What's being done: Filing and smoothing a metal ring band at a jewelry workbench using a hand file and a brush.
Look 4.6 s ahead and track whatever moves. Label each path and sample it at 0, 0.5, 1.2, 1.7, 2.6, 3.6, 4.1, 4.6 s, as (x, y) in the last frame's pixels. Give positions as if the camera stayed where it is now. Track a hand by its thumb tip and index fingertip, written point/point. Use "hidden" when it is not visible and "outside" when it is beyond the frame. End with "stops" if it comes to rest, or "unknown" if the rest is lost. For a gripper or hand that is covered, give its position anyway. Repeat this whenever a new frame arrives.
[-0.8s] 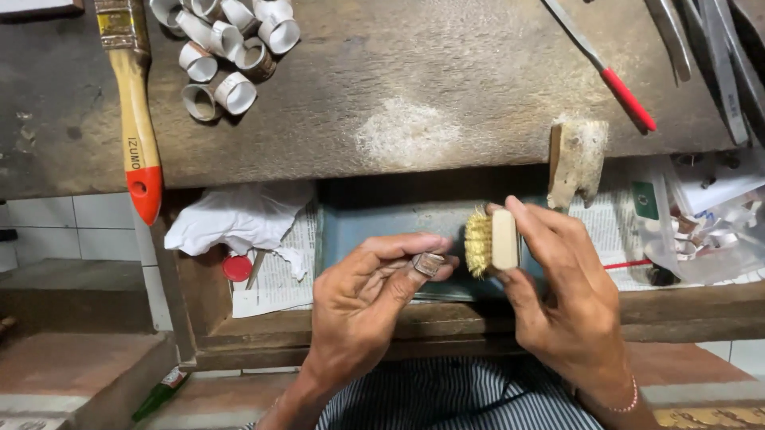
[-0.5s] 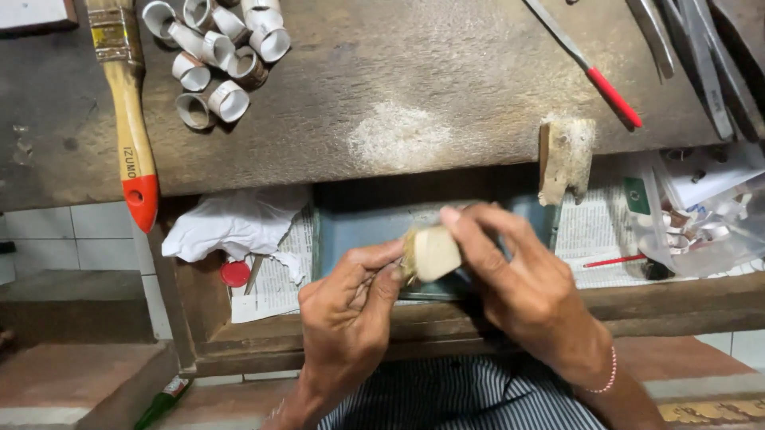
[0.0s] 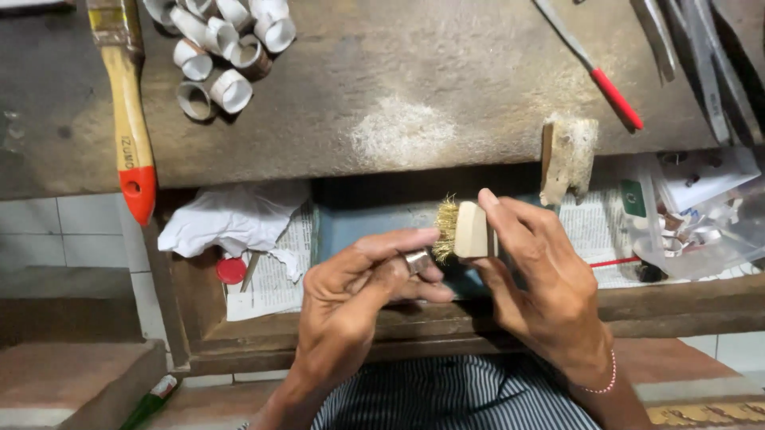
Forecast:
silver ring band: (417, 260) (406, 265) (409, 259) (409, 270) (402, 270) (405, 261) (407, 265) hidden
wooden brass-bristle brush: (466, 231) (465, 217) (481, 216) (442, 243) (438, 234) (468, 218) (474, 236) (421, 281)
left hand: (405, 264)/(432, 236) (396, 255)/(427, 247) (422, 278)/(423, 240) (419, 283)/(409, 248) (404, 293)/(403, 253) (401, 281)/(410, 242) (411, 286)/(407, 242) (389, 272)/(404, 258)
right hand: (484, 249)/(492, 202) (472, 252)/(491, 194) (489, 241)/(504, 187) (479, 249)/(465, 207) (479, 236)/(455, 199) (465, 255)/(483, 192) (478, 267)/(500, 200) (457, 272)/(436, 238)

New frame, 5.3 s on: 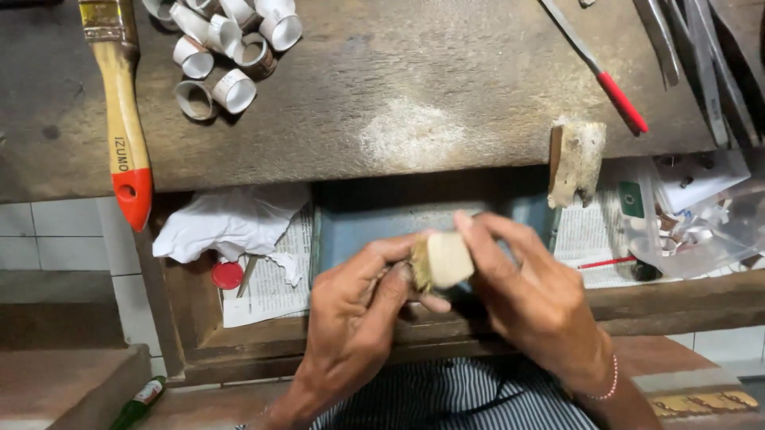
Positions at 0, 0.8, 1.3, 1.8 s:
wooden brass-bristle brush: (445, 260) (474, 225) (474, 215) (471, 213)
left hand: (411, 268)/(432, 242) (409, 260)/(437, 230) (408, 250)/(438, 228) (409, 242)/(437, 229)
right hand: (475, 260)/(465, 222) (487, 252)/(500, 197) (476, 246)/(499, 190) (476, 246)/(495, 192)

